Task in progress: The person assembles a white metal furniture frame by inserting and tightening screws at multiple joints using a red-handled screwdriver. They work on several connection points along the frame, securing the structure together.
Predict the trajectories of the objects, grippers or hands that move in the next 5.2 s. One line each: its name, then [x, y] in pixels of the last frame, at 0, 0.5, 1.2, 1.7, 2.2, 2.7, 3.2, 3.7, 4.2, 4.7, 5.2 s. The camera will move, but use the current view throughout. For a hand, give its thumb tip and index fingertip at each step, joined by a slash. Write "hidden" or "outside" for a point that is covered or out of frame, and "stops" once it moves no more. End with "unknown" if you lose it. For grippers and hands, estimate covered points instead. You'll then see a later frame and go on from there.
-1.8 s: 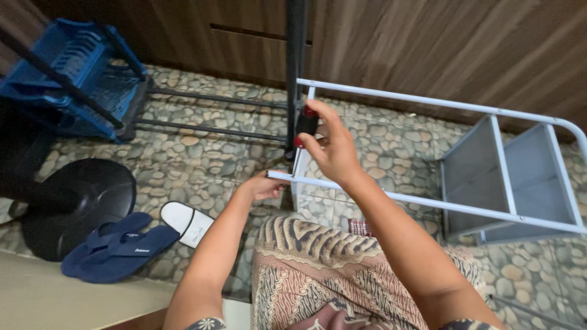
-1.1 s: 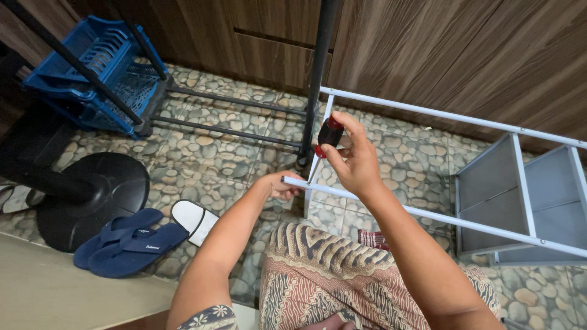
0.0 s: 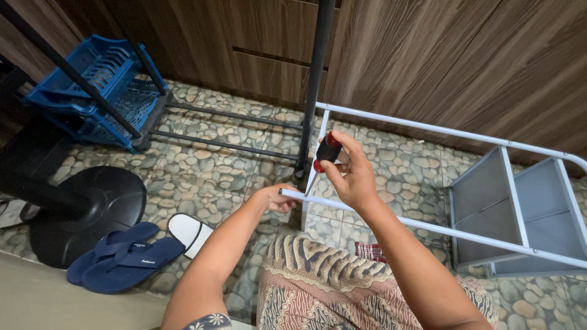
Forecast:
red and black screwdriver: [326, 155] [326, 155] [321, 154] [320, 157] [318, 159] [311, 157] [300, 157] [305, 157] [306, 161] stops
right hand: [323, 164]/[335, 134] [323, 164]/[335, 134] [321, 162]/[331, 132] [308, 168]/[323, 133] [310, 166]/[315, 132] [310, 162]/[306, 121] [303, 160]/[294, 127] [300, 160]/[298, 130] [311, 157]/[299, 130] [305, 161]/[297, 136] [317, 157]/[305, 138]

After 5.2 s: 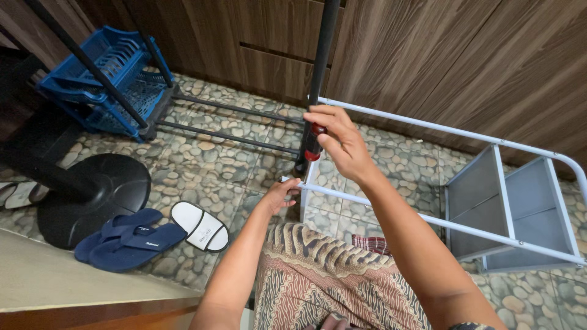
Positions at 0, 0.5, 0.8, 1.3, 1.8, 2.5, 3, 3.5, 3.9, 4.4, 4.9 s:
right hand: [322, 140]/[311, 122] [314, 143]/[310, 120] [315, 148]/[310, 119] [313, 145]/[310, 119] [311, 146]/[305, 119] [308, 144]/[309, 117] [309, 144]/[310, 116] [317, 142]/[307, 116] [315, 140]/[308, 116] [314, 140]/[313, 115] [323, 141]/[314, 119]

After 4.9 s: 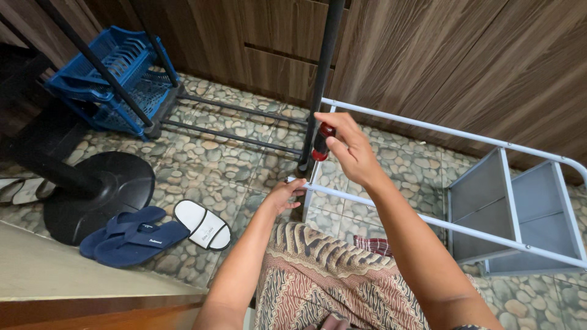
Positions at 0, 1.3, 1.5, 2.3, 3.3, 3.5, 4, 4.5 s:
right hand: [328, 140]/[320, 119] [320, 146]/[312, 121] [314, 148]/[314, 121] [312, 146]/[313, 124] [312, 145]/[311, 119] [325, 141]/[315, 119] [320, 137]/[313, 116] [312, 146]/[317, 125]

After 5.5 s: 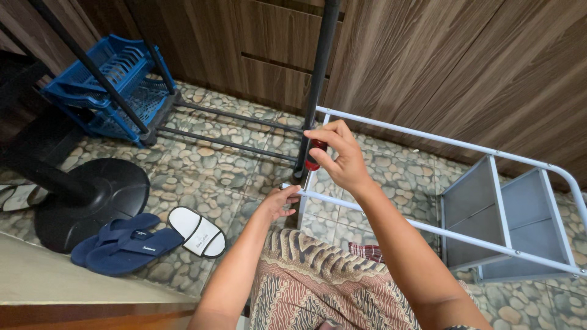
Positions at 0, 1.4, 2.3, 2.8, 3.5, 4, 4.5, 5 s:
red and black screwdriver: [315, 156] [315, 155] [314, 160] [317, 157] [325, 155] [332, 154] [336, 159] [418, 188]
right hand: [310, 150]/[307, 132] [308, 156]/[304, 133] [307, 160]/[308, 140] [308, 154]/[315, 136] [313, 150]/[327, 134] [318, 150]/[334, 135] [320, 158]/[336, 140] [416, 167]/[413, 151]

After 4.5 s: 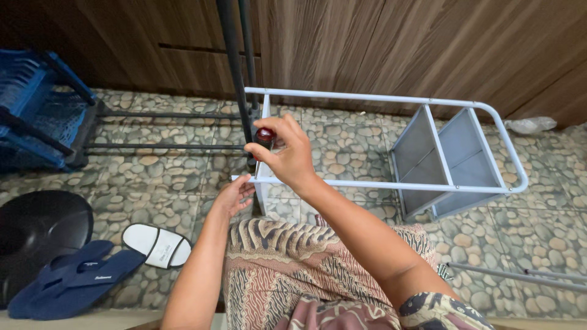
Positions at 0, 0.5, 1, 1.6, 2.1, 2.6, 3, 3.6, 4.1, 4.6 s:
red and black screwdriver: [262, 143] [353, 153] [326, 173] [352, 167] [361, 169] [372, 179] [411, 191] [494, 209] [483, 199] [478, 198]
white metal shelf frame: [385, 156] [385, 155] [378, 156] [378, 156] [378, 156] [378, 156] [378, 156] [378, 156] [359, 163] [361, 161]
left hand: [248, 176]/[251, 180] [246, 180]/[250, 175] [204, 171]/[229, 173] [236, 200]/[238, 196] [242, 191]/[239, 187] [252, 189]/[253, 182] [237, 195]/[237, 193] [371, 229]/[370, 221] [424, 196]/[426, 190] [431, 194]/[434, 193]
right hand: [246, 146]/[257, 124] [346, 133]/[341, 118] [317, 181]/[314, 160] [341, 169]/[340, 149] [350, 177]/[347, 154] [361, 183]/[358, 158] [395, 195]/[396, 169] [479, 193]/[481, 186] [470, 188]/[472, 184] [464, 188]/[466, 185]

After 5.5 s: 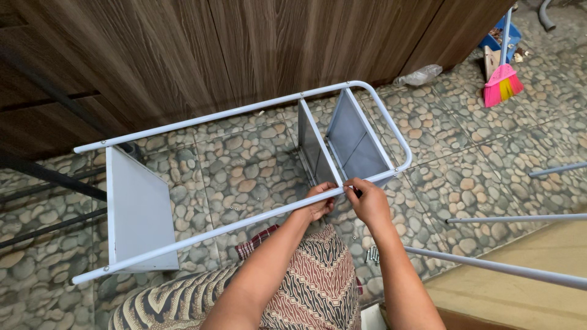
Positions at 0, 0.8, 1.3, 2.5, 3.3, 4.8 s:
red and black screwdriver: [359, 194] [355, 192] [356, 190] [355, 190] [362, 184] [387, 159]
right hand: [346, 189]/[347, 184] [344, 190]/[346, 186] [344, 189]/[346, 183] [344, 188]/[349, 185] [349, 184]/[352, 170] [390, 138]/[394, 135]

